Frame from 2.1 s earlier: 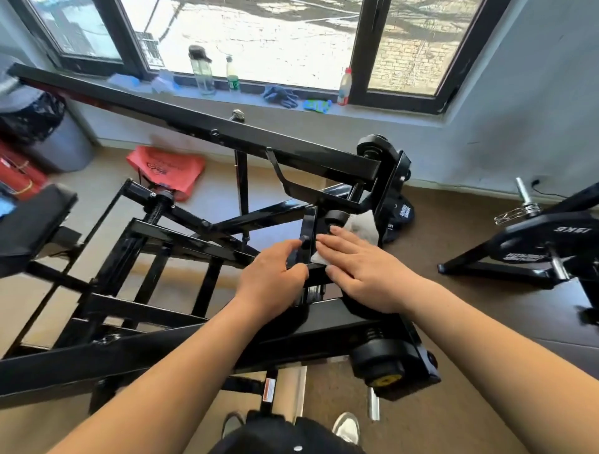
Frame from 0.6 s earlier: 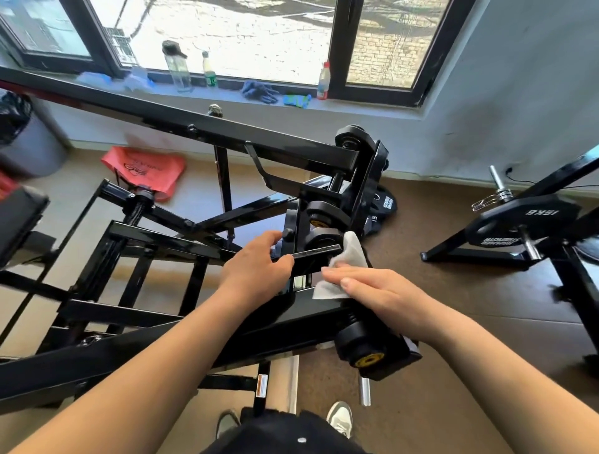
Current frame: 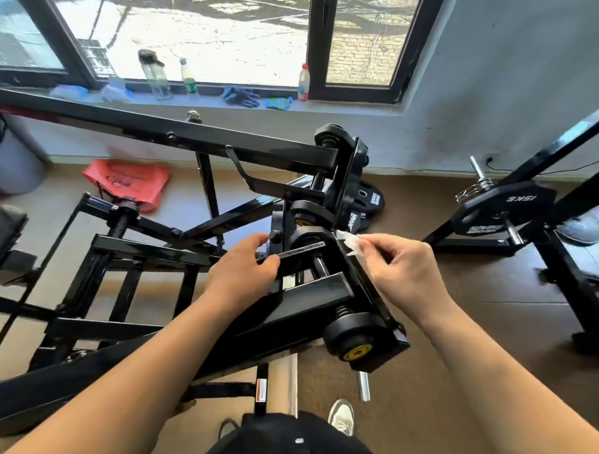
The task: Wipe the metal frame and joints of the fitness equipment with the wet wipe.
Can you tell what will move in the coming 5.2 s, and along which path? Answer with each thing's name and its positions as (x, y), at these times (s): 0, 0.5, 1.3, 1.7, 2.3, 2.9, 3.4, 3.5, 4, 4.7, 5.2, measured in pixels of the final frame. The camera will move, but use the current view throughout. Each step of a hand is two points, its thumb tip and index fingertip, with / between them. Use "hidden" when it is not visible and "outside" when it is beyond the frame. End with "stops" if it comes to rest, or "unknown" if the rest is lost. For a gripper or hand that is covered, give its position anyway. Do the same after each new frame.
white wet wipe: (351, 243) (367, 296) (265, 255) (212, 218) (259, 215) (287, 218) (280, 209) (267, 210) (283, 218) (276, 210) (265, 237)
left hand: (274, 253)/(268, 233) (275, 256)/(273, 234) (261, 229)/(261, 237) (209, 188)/(200, 208) (282, 225)/(287, 221) (287, 220)/(276, 207) (280, 211)/(282, 210) (287, 220)/(285, 207) (283, 226)/(278, 208) (280, 220)/(288, 207) (270, 267)/(286, 244)
right hand: (360, 245)/(353, 240) (378, 303)/(366, 287) (273, 216)/(268, 207) (272, 181)/(286, 186) (276, 186)/(289, 194) (276, 186)/(290, 192) (277, 187)/(291, 191) (276, 185)/(291, 191) (277, 185)/(292, 192) (276, 184)/(294, 192) (265, 229)/(289, 208)

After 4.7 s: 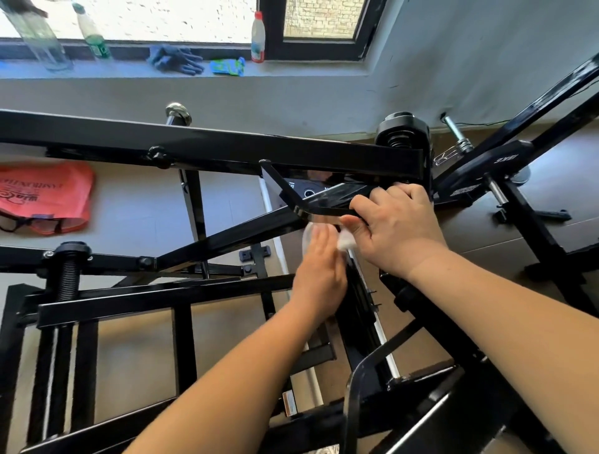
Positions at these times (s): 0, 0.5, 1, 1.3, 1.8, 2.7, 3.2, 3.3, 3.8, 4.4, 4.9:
white wet wipe: (329, 236) (334, 279) (334, 277) (333, 271) (303, 309) (344, 325) (358, 400) (352, 426) (313, 420) (300, 417) (278, 429)
left hand: (342, 251)/(342, 228) (363, 325)/(364, 283) (366, 318)/(366, 279) (367, 312)/(366, 273) (297, 313)/(301, 313) (353, 387)/(366, 340) (343, 441)/(365, 396) outside/(358, 409) outside/(324, 440) (285, 426)/(286, 430) (281, 406)/(275, 419)
right hand: (349, 211)/(365, 215) (364, 285)/(382, 245) (374, 278)/(373, 247) (372, 281)/(371, 250) (370, 281)/(370, 253) (382, 322)/(433, 290) (382, 326)/(428, 292) (384, 326)/(432, 297) (344, 386)/(388, 359) (344, 397)/(390, 367) (309, 411)/(352, 369)

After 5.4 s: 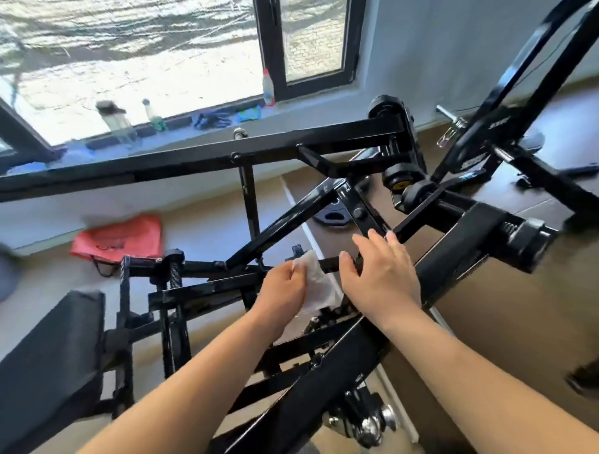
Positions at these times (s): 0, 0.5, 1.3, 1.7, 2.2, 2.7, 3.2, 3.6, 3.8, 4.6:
white wet wipe: (316, 283) (275, 217) (287, 210) (281, 216) (251, 245) (248, 249) (298, 189) (287, 216) (275, 241) (166, 324)
left hand: (302, 260)/(309, 280) (261, 203)/(271, 214) (302, 210)/(289, 202) (280, 215)/(283, 216) (248, 248)/(240, 249) (261, 237)/(248, 236) (323, 208)/(316, 182) (292, 215)/(297, 216) (271, 233)/(284, 244) (158, 303)/(166, 305)
right hand: (345, 252)/(355, 231) (307, 172)/(322, 145) (311, 178)/(327, 148) (299, 205)/(301, 189) (263, 230)/(265, 219) (273, 233)/(266, 219) (295, 197)/(305, 181) (292, 210)/(300, 202) (276, 232)/(281, 225) (155, 311)/(168, 312)

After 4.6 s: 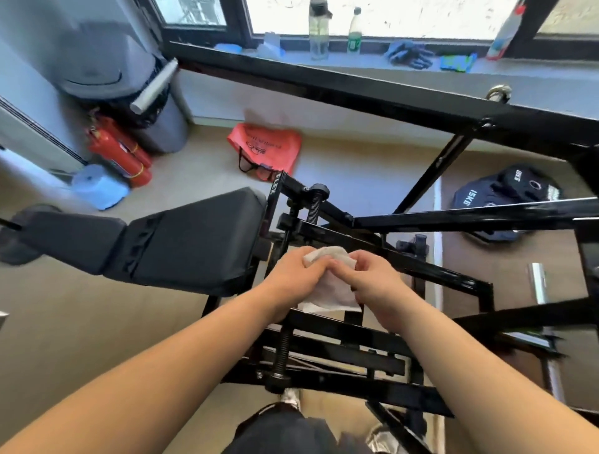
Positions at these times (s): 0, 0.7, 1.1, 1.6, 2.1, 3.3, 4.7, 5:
white wet wipe: (329, 279) (290, 289) (329, 292) outside outside outside outside outside
left hand: (333, 255)/(333, 258) (269, 303)/(273, 293) (341, 303)/(329, 263) outside outside outside outside outside
right hand: (328, 262)/(334, 267) (297, 279)/(292, 279) (334, 286)/(323, 296) outside outside outside outside outside

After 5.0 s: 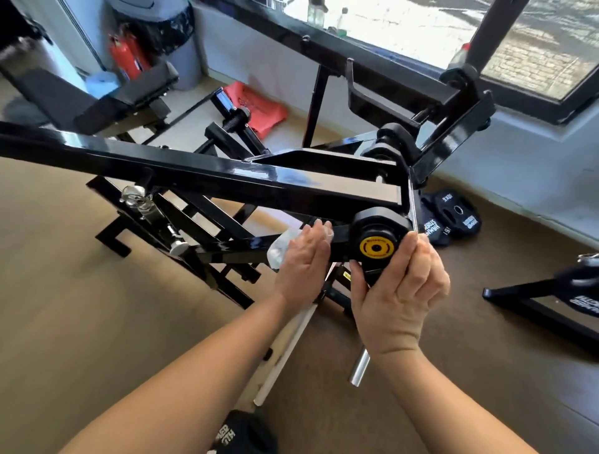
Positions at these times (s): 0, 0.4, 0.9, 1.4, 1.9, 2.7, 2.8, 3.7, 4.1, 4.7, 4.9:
white wet wipe: (286, 246) (278, 244) (321, 245) (280, 242) (249, 245) (222, 255) (237, 249) (276, 241) (243, 282) (262, 260) (279, 265)
left hand: (325, 241)/(327, 221) (313, 239)/(317, 223) (324, 252)/(327, 226) (281, 253)/(286, 235) (257, 256)/(257, 249) (252, 256)/(253, 243) (264, 254)/(271, 238) (279, 255)/(281, 237) (253, 287)/(263, 294) (280, 264)/(281, 256) (292, 283)/(293, 262)
right hand: (358, 258)/(420, 237) (358, 256)/(420, 236) (363, 249)/(425, 236) (301, 252)/(315, 233) (263, 255)/(278, 237) (265, 252)/(284, 238) (268, 253)/(282, 239) (315, 285)/(335, 256) (280, 298)/(281, 300) (302, 286)/(301, 281) (306, 290)/(313, 280)

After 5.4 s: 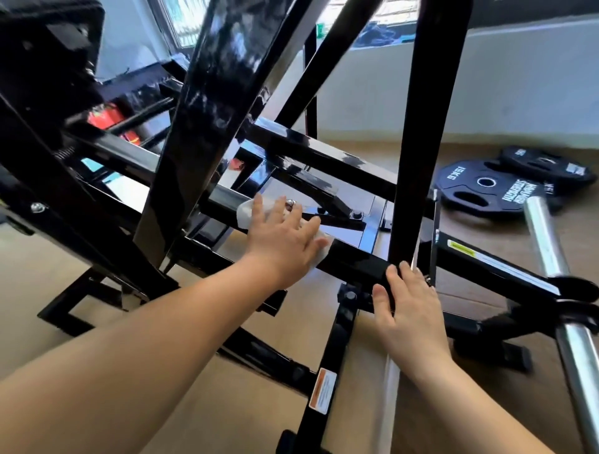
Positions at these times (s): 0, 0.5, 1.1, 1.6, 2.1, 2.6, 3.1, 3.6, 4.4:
white wet wipe: (267, 217) (301, 234) (385, 264) (299, 237) (310, 237) (328, 244) (297, 238) (328, 252) (492, 334)
left hand: (324, 235)/(318, 217) (348, 259)/(345, 229) (438, 310)/(441, 270) (346, 271)/(340, 233) (354, 266)/(342, 238) (370, 271)/(366, 243) (343, 261)/(342, 232) (387, 276)/(362, 239) (535, 344)/(520, 314)
right hand: (377, 286)/(390, 262) (383, 287)/(387, 261) (452, 279)/(431, 282) (378, 283)/(381, 258) (413, 279)/(407, 264) (412, 274)/(405, 260) (389, 268)/(379, 255) (432, 279)/(409, 278) (526, 322)/(498, 326)

